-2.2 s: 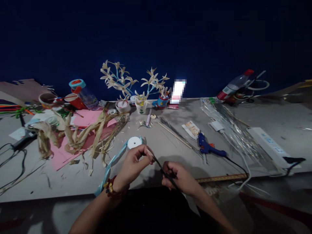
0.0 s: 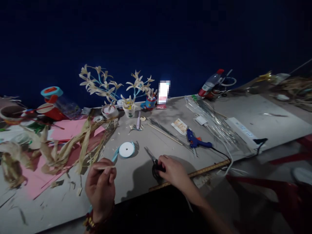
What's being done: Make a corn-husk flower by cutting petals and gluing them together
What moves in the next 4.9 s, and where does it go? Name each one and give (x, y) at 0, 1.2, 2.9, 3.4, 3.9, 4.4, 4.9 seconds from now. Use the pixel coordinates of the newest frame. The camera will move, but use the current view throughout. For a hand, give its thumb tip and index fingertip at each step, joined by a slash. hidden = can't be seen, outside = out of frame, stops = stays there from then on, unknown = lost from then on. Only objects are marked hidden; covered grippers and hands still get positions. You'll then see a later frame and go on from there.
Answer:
small corn-husk petal: (105, 168) (111, 165) (116, 164) (115, 164) (126, 161) (139, 166) (145, 163)
left hand: (110, 167)/(109, 171) (116, 164)/(114, 170) (120, 162)/(119, 170) (118, 161)/(117, 168) (131, 159)/(129, 166) (130, 159)/(132, 165) (140, 163)/(144, 164)
right hand: (160, 170)/(160, 168) (183, 153)/(178, 150) unknown

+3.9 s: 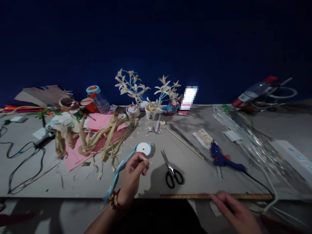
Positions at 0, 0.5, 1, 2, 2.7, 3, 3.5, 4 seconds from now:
small corn-husk petal: (143, 160) (155, 168) (161, 166) (161, 167) (164, 167) (165, 164) (166, 165) (166, 166)
left hand: (148, 159)/(146, 166) (148, 160)/(148, 166) (157, 166)/(161, 168) (158, 165)/(158, 170) (161, 166)/(163, 171) (156, 162)/(160, 164) (156, 161)/(160, 165) (162, 163)/(162, 171)

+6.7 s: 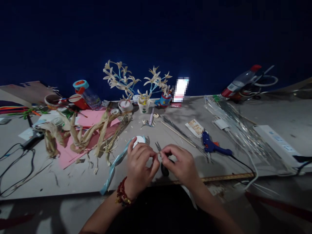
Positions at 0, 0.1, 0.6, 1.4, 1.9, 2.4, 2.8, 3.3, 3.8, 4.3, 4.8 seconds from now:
small corn-husk petal: (159, 153) (158, 153) (159, 152) (159, 153) (160, 152) (159, 152) (156, 153) (159, 161) (160, 159) (159, 157) (156, 155)
left hand: (155, 154)/(156, 160) (153, 153)/(155, 158) (153, 153)/(155, 159) (154, 153)/(156, 159) (154, 153)/(156, 159) (153, 153)/(155, 159) (152, 153)/(154, 159) (156, 155)/(156, 163) (158, 158)/(157, 162) (156, 159)/(160, 159) (148, 155)/(152, 157)
right hand: (164, 151)/(164, 156) (171, 148)/(170, 151) (166, 150)/(166, 153) (166, 153)/(163, 151) (169, 149)/(167, 150) (171, 148)/(170, 150) (173, 147)/(172, 151) (162, 162)/(160, 163) (164, 158)/(160, 153) (163, 158)/(159, 158) (164, 158)/(162, 160)

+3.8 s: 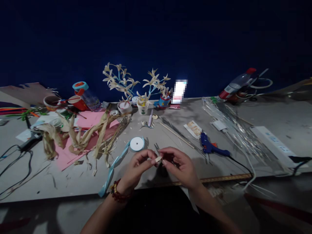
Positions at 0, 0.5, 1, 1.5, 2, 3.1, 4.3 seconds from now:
small corn-husk petal: (158, 159) (157, 157) (155, 156) (158, 158) (158, 157) (158, 157) (154, 117)
left hand: (156, 159)/(155, 162) (155, 160)/(159, 160) (147, 155)/(151, 158) (152, 155)/(155, 158) (152, 154)/(155, 157) (153, 155)/(157, 157) (147, 149)/(152, 150)
right hand: (162, 159)/(158, 153) (162, 159)/(158, 159) (163, 159)/(161, 161) (163, 156)/(161, 160) (163, 155)/(161, 158) (165, 157)/(161, 154) (159, 117)/(158, 120)

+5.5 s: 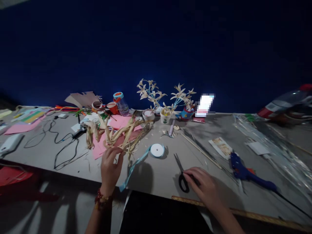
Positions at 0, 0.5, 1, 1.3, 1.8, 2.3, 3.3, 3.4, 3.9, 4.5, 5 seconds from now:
long dried corn husk: (138, 138) (138, 138) (139, 135) (139, 138) (147, 139) (176, 152) (175, 161) stops
left hand: (121, 152)/(123, 152) (127, 156)/(126, 159) (135, 140)/(135, 140) (131, 140)/(132, 139) (142, 146)/(143, 147) (160, 159)/(165, 155) (174, 166)/(171, 168) (174, 167)/(172, 168) (175, 169)/(171, 172) (173, 169)/(172, 172) (171, 170)/(171, 176)
right hand: (186, 174)/(184, 174) (185, 175)/(183, 175) (183, 173)/(181, 174) (187, 172)/(184, 173) (163, 161)/(160, 159) (169, 155)/(169, 167) (176, 167)/(179, 170) (177, 168)/(179, 170) (176, 171)/(181, 174) (175, 170)/(178, 175) (174, 172)/(176, 177)

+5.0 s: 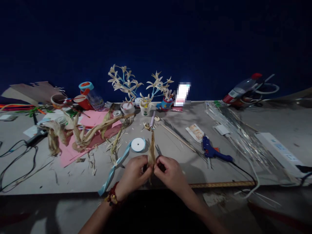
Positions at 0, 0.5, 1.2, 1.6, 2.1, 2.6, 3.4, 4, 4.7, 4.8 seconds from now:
long dried corn husk: (152, 156) (98, 142) (107, 137) stops
narrow corn-husk strip: hidden (227, 148) (177, 151) (169, 148) (168, 146) (185, 156) (166, 163) (171, 154) (160, 161) (162, 160)
thin wooden stick: (178, 138) (178, 138) (178, 138) (177, 136) (185, 135) (159, 155) (157, 162) (164, 160) (167, 171) (168, 170)
left hand: (151, 165)/(152, 170) (105, 151)/(103, 155) (165, 164)/(164, 170) (154, 159)/(152, 165) (155, 157)/(154, 164) (162, 162)/(162, 167) (161, 169)/(159, 176) (156, 161)/(155, 167) (160, 171)/(159, 177) (160, 169)/(159, 175)
right hand: (155, 166)/(156, 170) (232, 139)/(229, 148) (173, 152)/(175, 160) (186, 144)/(185, 142) (190, 141)/(189, 142) (166, 167)/(162, 165) (161, 165)/(163, 179) (169, 166)/(163, 172) (167, 167)/(172, 184) (167, 166)/(168, 181)

